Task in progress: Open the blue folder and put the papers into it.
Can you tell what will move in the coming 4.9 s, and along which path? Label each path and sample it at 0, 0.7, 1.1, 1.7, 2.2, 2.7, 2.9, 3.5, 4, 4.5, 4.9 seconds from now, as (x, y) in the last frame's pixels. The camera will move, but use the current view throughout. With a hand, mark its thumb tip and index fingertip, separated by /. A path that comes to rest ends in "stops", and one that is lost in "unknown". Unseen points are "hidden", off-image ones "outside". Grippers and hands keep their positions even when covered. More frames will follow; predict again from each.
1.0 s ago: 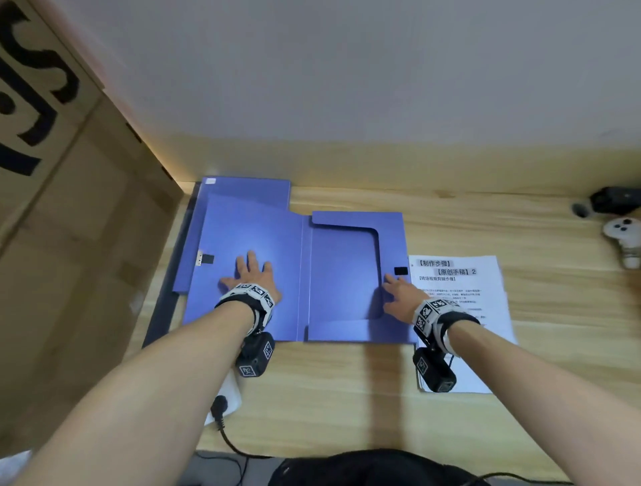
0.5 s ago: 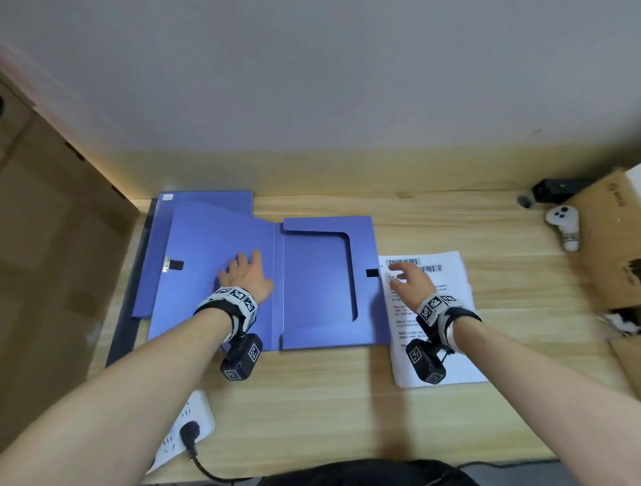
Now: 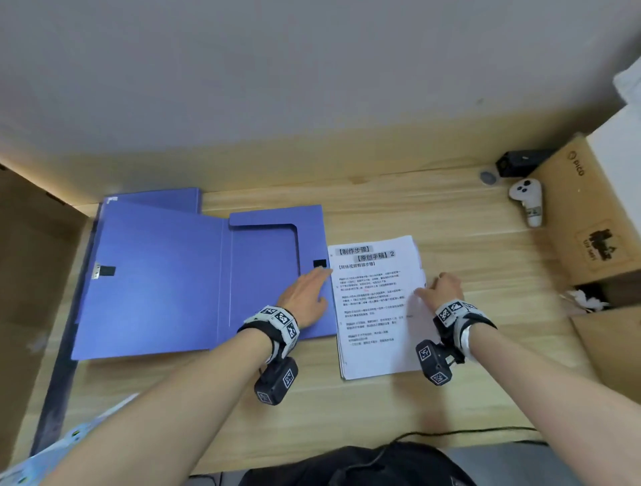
blue box folder: (222, 279) (222, 279) (222, 279) (222, 279) (248, 277) (246, 276) (238, 277) (219, 278) (214, 280) (224, 280) (230, 280)
stack of printed papers: (381, 306) (385, 302) (391, 274) (296, 256) (178, 273) (186, 276) (212, 276) (260, 272) (257, 271) (272, 270) (279, 269)
left hand: (319, 295)/(327, 266) (360, 314)/(359, 310) (345, 288)/(343, 281) (271, 273)/(269, 272) (153, 289)/(157, 286) (156, 289)/(161, 286) (185, 289)/(190, 288) (239, 287)/(237, 286) (227, 279)/(218, 274) (260, 278)/(235, 262) (273, 274)/(244, 257)
right hand: (417, 292)/(434, 287) (409, 297)/(410, 288) (418, 271)/(420, 260) (325, 249)/(327, 241) (300, 267)/(301, 253) (303, 271)/(307, 253) (304, 271)/(307, 253) (306, 280)/(301, 263) (301, 289)/(304, 260) (303, 282)/(309, 255) (304, 283)/(308, 254)

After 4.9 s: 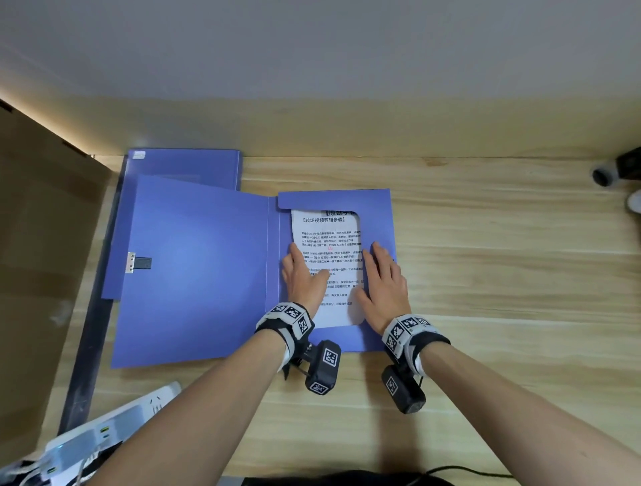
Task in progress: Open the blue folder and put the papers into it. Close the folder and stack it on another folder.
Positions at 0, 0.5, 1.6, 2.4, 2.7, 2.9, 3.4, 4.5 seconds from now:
blue box folder: (272, 271) (273, 269) (253, 293) (339, 290) (343, 278) (346, 279) (341, 275) (171, 226)
left hand: (322, 270)/(290, 244) (320, 272)/(295, 249) (143, 303)/(146, 289) (327, 268)/(325, 264) (306, 296)/(283, 271) (310, 297)/(282, 277) (306, 288)/(281, 275) (137, 228)/(121, 221)
right hand: (359, 287)/(367, 252) (361, 288)/(367, 252) (355, 327)/(362, 297) (397, 270)/(385, 278) (392, 282)/(400, 286) (398, 288)/(406, 294) (395, 284)/(393, 275) (207, 235)/(211, 217)

